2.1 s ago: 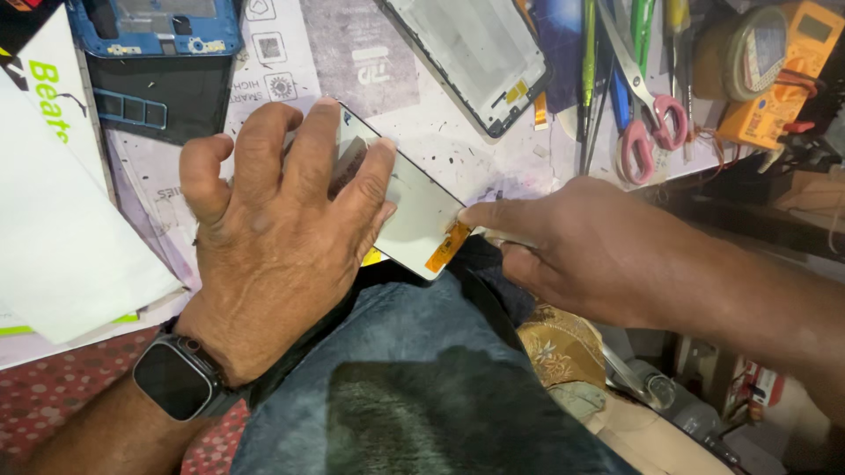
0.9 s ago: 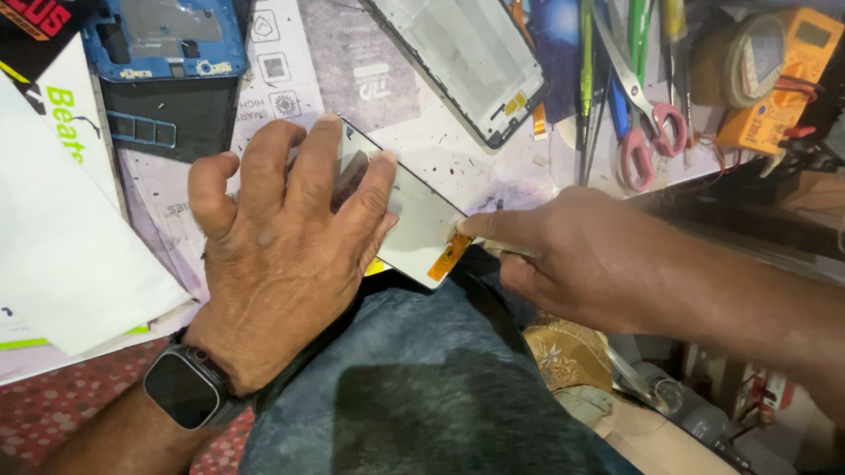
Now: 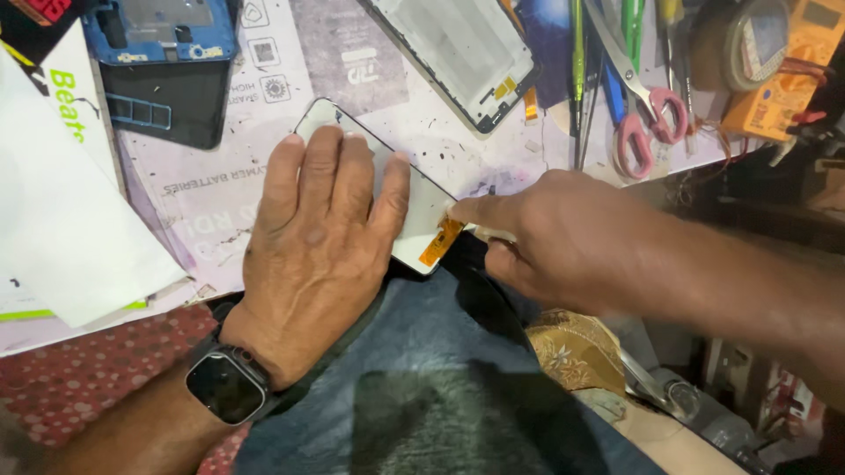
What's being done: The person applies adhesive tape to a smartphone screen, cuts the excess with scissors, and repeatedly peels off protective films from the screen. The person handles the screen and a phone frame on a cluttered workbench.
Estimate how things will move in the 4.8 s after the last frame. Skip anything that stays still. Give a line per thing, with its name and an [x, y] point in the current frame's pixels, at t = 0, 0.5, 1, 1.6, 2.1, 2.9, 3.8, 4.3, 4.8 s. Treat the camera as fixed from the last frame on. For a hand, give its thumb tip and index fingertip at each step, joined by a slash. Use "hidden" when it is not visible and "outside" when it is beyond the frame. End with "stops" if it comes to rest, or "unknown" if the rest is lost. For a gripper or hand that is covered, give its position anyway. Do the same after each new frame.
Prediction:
smartphone screen panel with orange flex cable: [370, 186] [365, 186] [359, 179] [358, 180] [358, 176] [357, 175] [346, 159] [349, 148] [337, 145]
roll of clear adhesive tape: [495, 236] [495, 241] [487, 231] [499, 259] hidden hidden [503, 254] [389, 288] [389, 288]
left hand: [373, 212]/[389, 152] [376, 216]/[408, 159] [373, 219]/[424, 169] [369, 224]/[432, 178] [378, 221]/[431, 175] [364, 221]/[427, 172] [374, 227]/[385, 154] [405, 260]/[383, 151] [403, 267]/[376, 151]
right hand: [491, 263]/[458, 206] [474, 258]/[434, 202] [477, 260]/[442, 194] [515, 268]/[503, 223] [503, 271]/[464, 223] [482, 275]/[469, 216] [490, 261]/[492, 202] [529, 235]/[540, 212] [644, 124]/[675, 98]

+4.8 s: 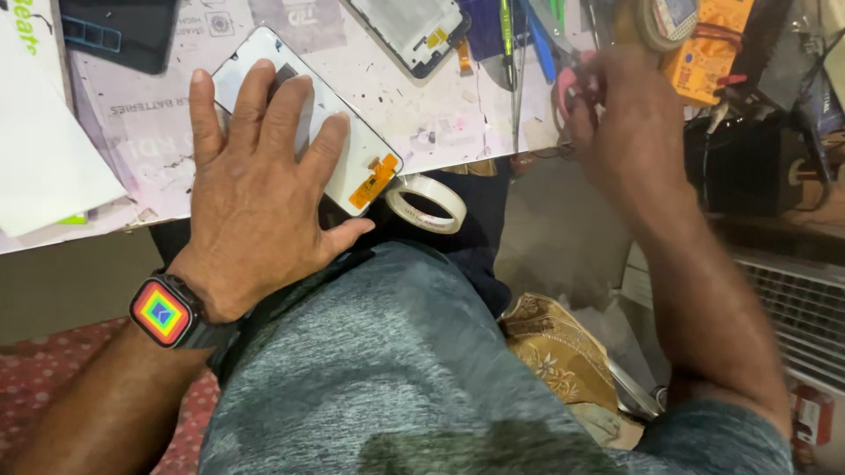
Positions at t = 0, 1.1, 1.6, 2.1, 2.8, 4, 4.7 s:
smartphone screen panel with orange flex cable: [304, 123] [298, 94] [297, 102] [302, 102] [295, 105] stops
roll of clear adhesive tape: [425, 205] [425, 205] [425, 205] [425, 205] [338, 214] [324, 239] [316, 262]
pink-handled scissors: [570, 59] [477, 213] [462, 210] [461, 208] [447, 203] [427, 210] [491, 235]
left hand: [369, 233]/[337, 123] [306, 216]/[322, 120] [304, 212]/[321, 121] [315, 208]/[316, 118] [336, 227]/[319, 198] [326, 235]/[329, 255] [311, 277]/[306, 277]
right hand: [573, 96]/[592, 69] [503, 241]/[484, 201] [490, 226]/[478, 198] [484, 226]/[477, 210] [471, 224]/[462, 199] [453, 225]/[440, 209] [525, 256]/[496, 233]

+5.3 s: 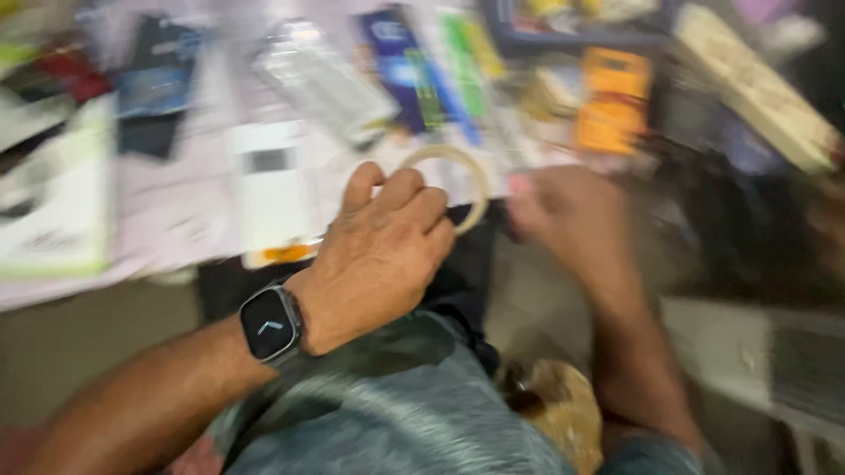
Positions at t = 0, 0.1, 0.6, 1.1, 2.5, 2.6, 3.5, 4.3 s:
smartphone screen panel with orange flex cable: [273, 193] [273, 193] [273, 193] [273, 193] [278, 214] [281, 214] [274, 233] [321, 273]
roll of clear adhesive tape: [441, 190] [398, 191] outside [55, 193] outside stops
pink-handled scissors: [515, 178] [517, 180] [269, 171] [133, 166] [43, 124] stops
left hand: [427, 249]/[428, 243] [380, 257]/[384, 247] outside [105, 271]/[73, 237] [259, 247]/[240, 204] [273, 239]/[272, 205] [250, 244]/[229, 199] [298, 252]/[291, 244]
right hand: [521, 192]/[530, 193] [512, 176]/[525, 183] [273, 202]/[291, 201] [164, 176]/[151, 159] [330, 254]/[326, 252] [332, 251]/[322, 248] [354, 242]/[357, 236] [347, 271]/[345, 251]

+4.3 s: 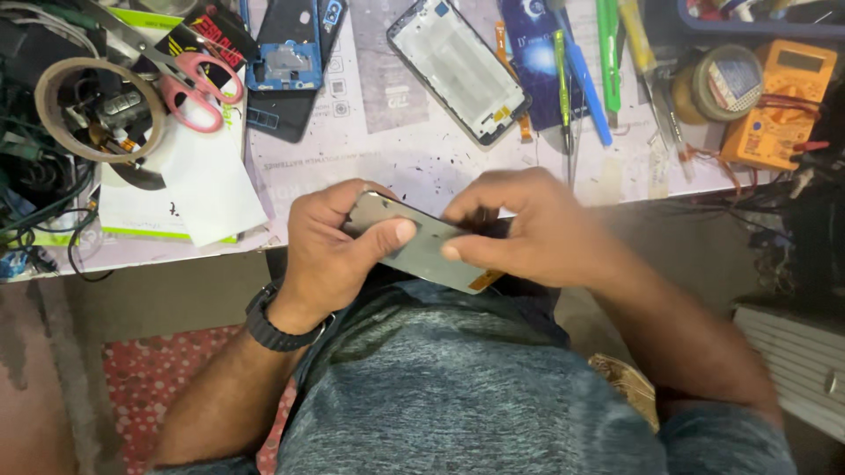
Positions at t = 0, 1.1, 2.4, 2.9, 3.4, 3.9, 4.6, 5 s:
smartphone screen panel with orange flex cable: [422, 247] [405, 220] [407, 258] [404, 253] [404, 254] [406, 249] [414, 257] [422, 228]
left hand: [409, 226]/[401, 216] [402, 193]/[392, 175] [433, 222]/[413, 212] [426, 207]/[413, 199] [427, 207]/[411, 198] [418, 199]/[405, 191] [349, 227]/[367, 179] [376, 217]/[365, 104]
right hand: [455, 251]/[454, 229] [443, 231]/[458, 234] [463, 199]/[469, 200] [444, 214]/[440, 202] [440, 196]/[437, 197] [434, 213]/[435, 208] [428, 232]/[384, 210] [439, 220]/[411, 197]

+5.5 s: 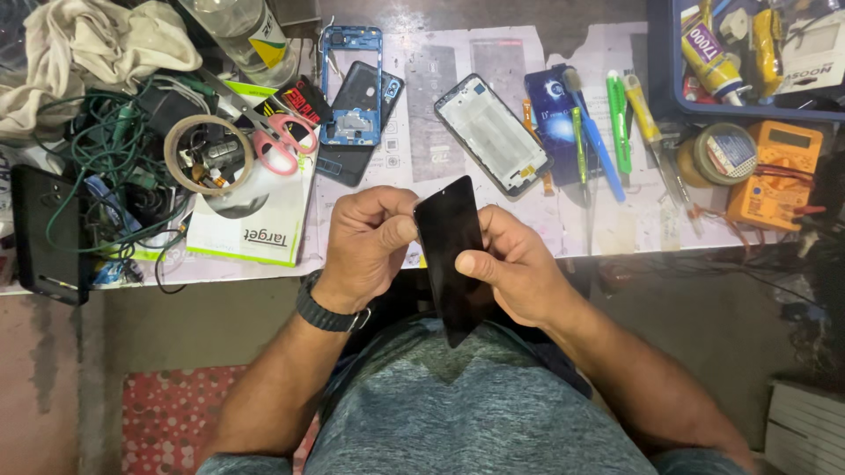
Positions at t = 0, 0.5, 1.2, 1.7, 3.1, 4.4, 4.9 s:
smartphone screen panel with orange flex cable: [454, 260] [454, 259] [460, 255] [460, 255] [461, 247] [465, 244] [464, 240]
left hand: [408, 227]/[417, 215] [408, 222]/[416, 214] [401, 205]/[415, 214] [416, 210]/[423, 219] [414, 235]/[427, 255] [420, 218]/[427, 242] [418, 250]/[434, 267]
right hand: [464, 258]/[456, 239] [462, 262]/[454, 237] [466, 253]/[461, 226] [465, 253]/[460, 226] [464, 243]/[465, 220] [466, 239]/[469, 213] [469, 235]/[471, 212]

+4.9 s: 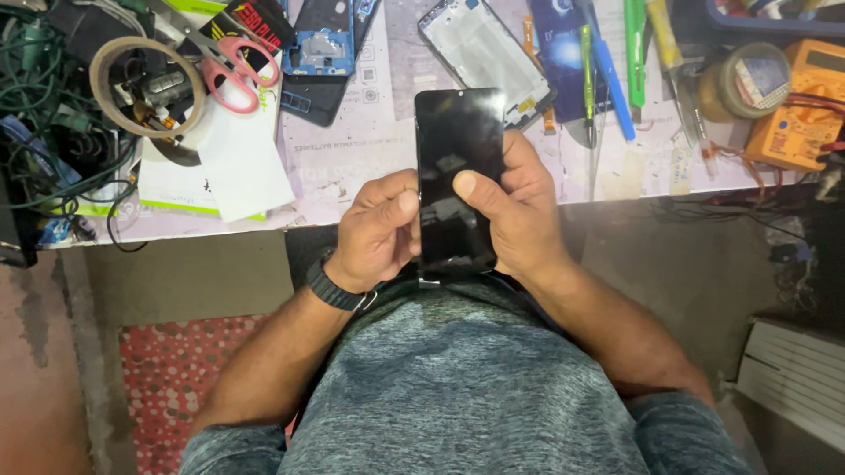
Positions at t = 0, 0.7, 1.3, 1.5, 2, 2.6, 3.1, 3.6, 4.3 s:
smartphone screen panel with orange flex cable: [458, 183] [475, 171] [477, 164] [476, 162] [470, 170] [482, 157] [478, 157] [485, 149] [487, 146]
left hand: [406, 195]/[425, 215] [422, 189]/[423, 216] [438, 202]/[415, 218] [413, 165]/[427, 189] [441, 188]/[429, 206] [446, 218]/[419, 233] [422, 197]/[433, 204] [420, 192]/[427, 224] [426, 188]/[434, 208]
right hand: [463, 177]/[467, 151] [476, 165]/[485, 143] [477, 159]/[490, 137] [478, 158]/[489, 133] [473, 164]/[480, 136] [483, 154]/[491, 122] [480, 152]/[487, 122] [488, 147]/[496, 121] [492, 138]/[503, 115]

